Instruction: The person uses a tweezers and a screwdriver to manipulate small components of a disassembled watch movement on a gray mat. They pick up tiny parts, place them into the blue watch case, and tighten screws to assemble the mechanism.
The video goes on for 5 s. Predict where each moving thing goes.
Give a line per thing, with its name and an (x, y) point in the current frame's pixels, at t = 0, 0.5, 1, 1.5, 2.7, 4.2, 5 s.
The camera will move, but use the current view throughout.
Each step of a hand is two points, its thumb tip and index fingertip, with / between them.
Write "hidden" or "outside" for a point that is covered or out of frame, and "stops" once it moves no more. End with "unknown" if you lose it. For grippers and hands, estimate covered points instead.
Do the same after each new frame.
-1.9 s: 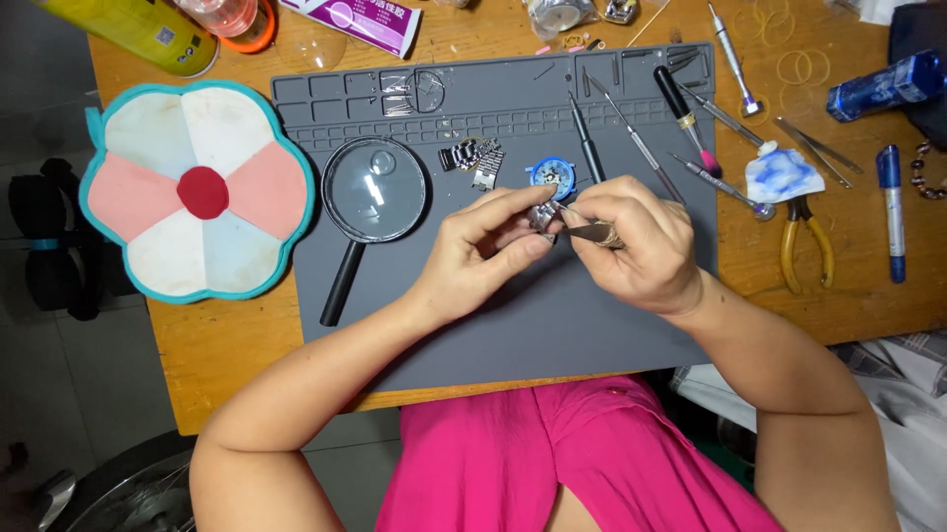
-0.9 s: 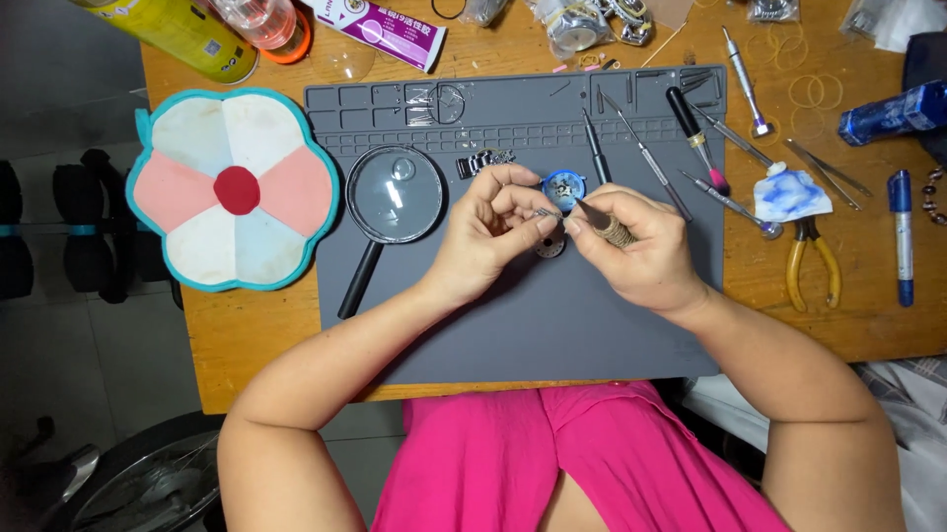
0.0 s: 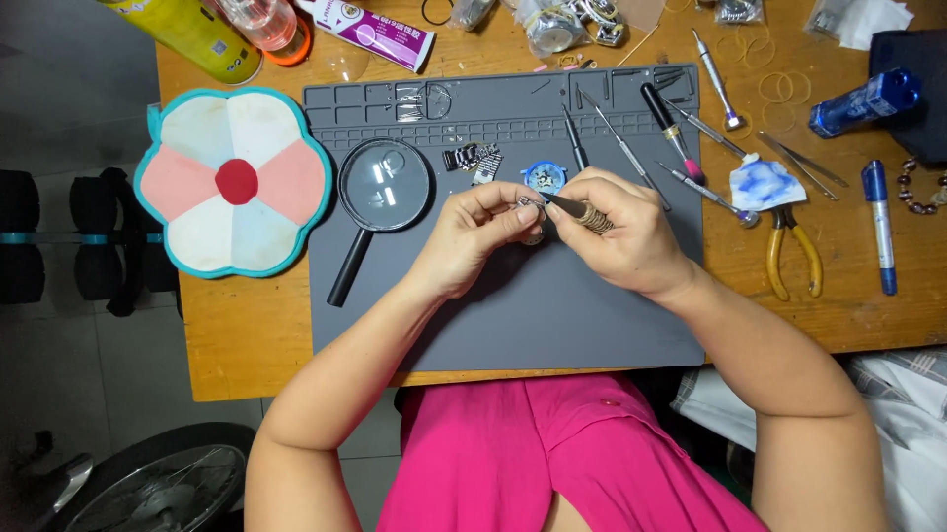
metal watch band piece: (530, 202) (526, 207) (522, 202) (501, 185) (490, 180) (494, 184) (495, 188)
twine-wrapped pointed tool: (584, 214) (579, 219) (576, 198) (621, 148) (602, 139) stops
yellow-handled pliers: (792, 245) (792, 245) (792, 245) (792, 245) (593, 196) (561, 199) (552, 211)
left hand: (537, 210)/(541, 199) (534, 214)/(540, 205) (533, 204)/(538, 199) (514, 186)/(516, 191) (497, 184)/(509, 186) (500, 184)/(517, 178) (500, 188)/(513, 187)
right hand: (557, 201)/(556, 207) (552, 209)/(552, 206) (544, 208)/(544, 202) (628, 164)/(641, 153) (593, 189)/(595, 217) (550, 194)/(581, 217) (543, 205)/(572, 235)

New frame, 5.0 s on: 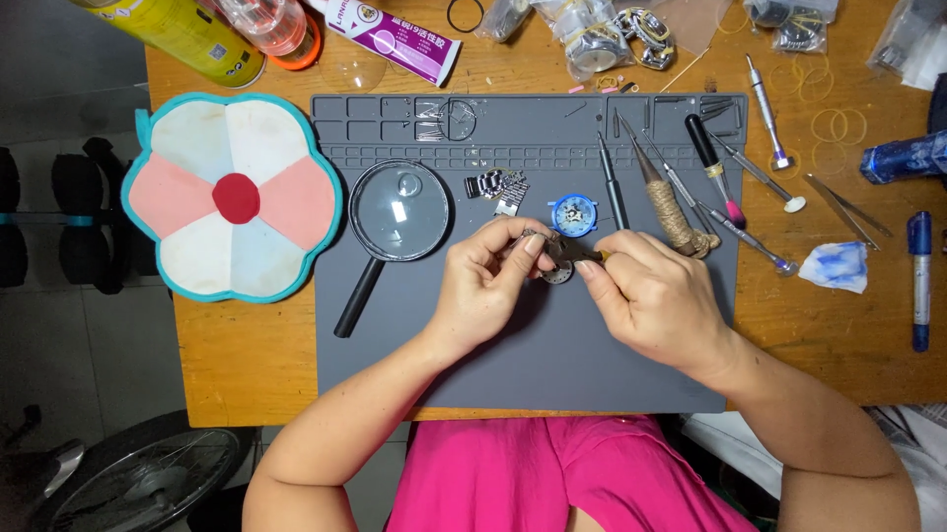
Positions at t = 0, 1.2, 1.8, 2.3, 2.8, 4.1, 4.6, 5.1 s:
yellow-handled pliers: (589, 256) (593, 260) (582, 256) (623, 244) (620, 245) (585, 265) (579, 265) (594, 261)
right hand: (586, 260)/(613, 291) (589, 265)/(620, 295) (591, 254)/(634, 310) (603, 255)/(638, 274) (594, 257)/(632, 269) (593, 264)/(622, 313) (586, 266)/(623, 309) (584, 266)/(615, 294)

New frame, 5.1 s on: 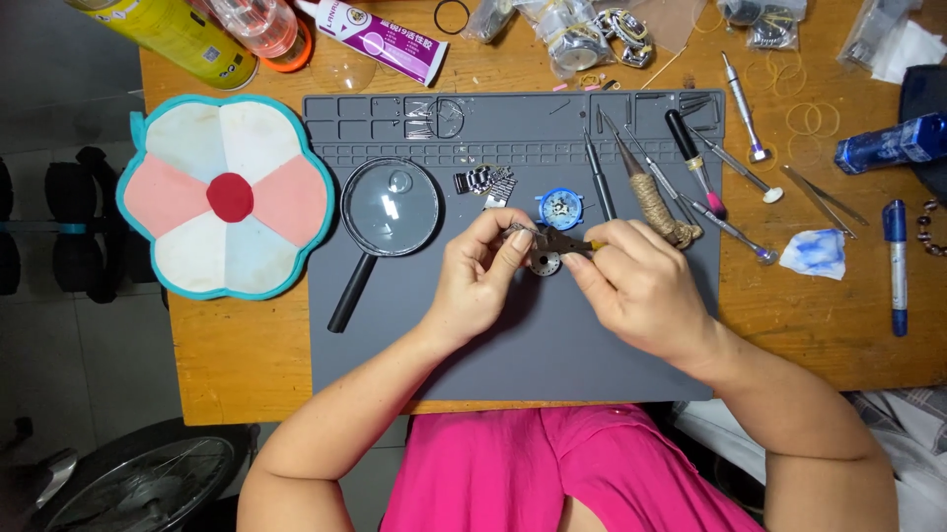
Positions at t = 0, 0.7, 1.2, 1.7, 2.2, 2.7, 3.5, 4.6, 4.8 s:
metal watch band piece: (516, 229) (523, 234) (530, 228) (516, 220) (525, 216) (553, 264) (527, 249) (527, 253) (535, 258)
yellow-handled pliers: (580, 247) (567, 256) (598, 243) (631, 241) (802, 290) (794, 298) stops
left hand: (524, 233)/(535, 233) (530, 236)/(542, 236) (536, 231)/(542, 223) (528, 226)/(534, 224) (534, 224)/(537, 220) (545, 257)/(563, 259) (529, 259)/(534, 247) (520, 257)/(522, 256) (528, 262)/(529, 260)
right hand: (570, 253)/(601, 280) (575, 258)/(617, 311) (575, 253)/(614, 274) (625, 246)/(658, 279) (789, 286)/(802, 313) (603, 301)/(599, 283) (547, 232)/(541, 237) (699, 233)/(694, 225) (695, 233)/(690, 225)

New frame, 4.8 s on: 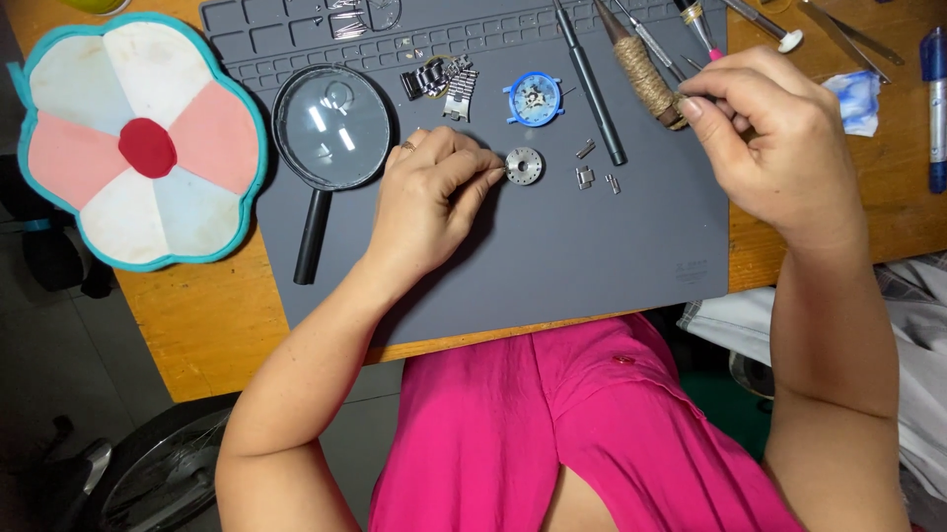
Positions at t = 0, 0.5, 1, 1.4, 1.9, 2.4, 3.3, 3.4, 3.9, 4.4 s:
twine-wrapped pointed tool: (636, 65) (636, 65) (641, 55) (574, 133) (549, 138) (546, 139) (547, 137) (554, 138) (547, 138) (541, 133)
left hand: (495, 170)/(498, 169) (500, 168)/(500, 168) (496, 169)/(493, 171) (489, 169)/(480, 177) stops
right hand: (692, 99)/(685, 91) (695, 84)/(693, 73) (631, 85)/(645, 56) (546, 156)/(552, 113) (521, 159)/(522, 127) (522, 161)/(534, 130) (526, 157)/(535, 119) (535, 157)/(550, 119) stops

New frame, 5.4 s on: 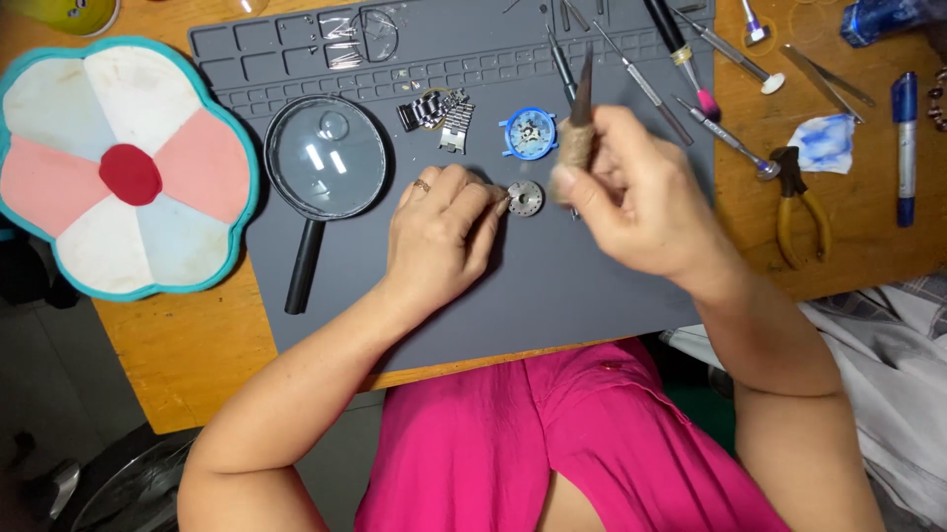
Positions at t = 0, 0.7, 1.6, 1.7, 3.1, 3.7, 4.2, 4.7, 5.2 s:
metal watch band piece: (507, 194) (532, 240) (532, 225) (531, 222) (539, 185) (512, 171) (461, 154) (471, 160) (464, 164)
twine-wrapped pointed tool: (574, 140) (641, 132) stops
yellow-handled pliers: (798, 204) (798, 204) (798, 204) (798, 204) (801, 198) (839, 124) (544, 168) (539, 175) (544, 184)
left hand: (500, 200)/(494, 202) (524, 226)/(534, 229) (533, 213)/(549, 214) (530, 211)/(546, 212) (541, 189)/(545, 180) (524, 184)/(535, 173) (479, 158)/(490, 149) (494, 161)/(505, 152) (481, 160)/(493, 159)
right hand: (563, 173)/(575, 144) (551, 205)/(526, 202) (547, 194)/(551, 212) (546, 188)/(550, 211) (790, 207)/(823, 220) (911, 75)/(864, 157) (542, 163)/(565, 207) (539, 171)/(582, 206) (534, 193)/(571, 217)

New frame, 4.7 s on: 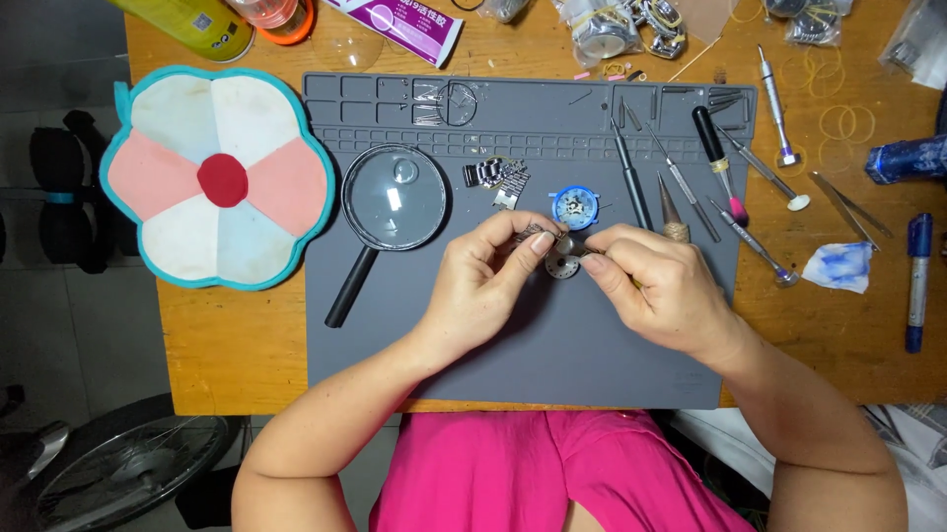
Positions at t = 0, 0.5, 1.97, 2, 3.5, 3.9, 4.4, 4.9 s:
metal watch band piece: (533, 231) (529, 236) (461, 226) (472, 232) (508, 261) (508, 261) hidden hidden
yellow-handled pliers: (586, 251) (593, 263) (614, 257) (615, 257) (825, 254) stops
blue watch case: (574, 207) (574, 207) (574, 207) (574, 207) (584, 193) (510, 170) (544, 203) (578, 255)
thin metal watch stem: hidden hidden (600, 215) (600, 215) (600, 215) (600, 215) (576, 213) (600, 219)
left hand: (553, 236)/(563, 229) (545, 235)/(555, 236) (479, 239)/(488, 239) (487, 245)/(494, 246) (554, 281)/(528, 183) (550, 231)/(531, 168) (568, 259)/(557, 177) (568, 260)/(596, 232)
right hand: (589, 251)/(620, 286) (583, 269)/(609, 293) (600, 259)/(642, 279) (601, 259)/(642, 278) (598, 224)/(612, 181) (615, 191)/(618, 190) (589, 218)/(592, 218) (617, 215)/(613, 206)

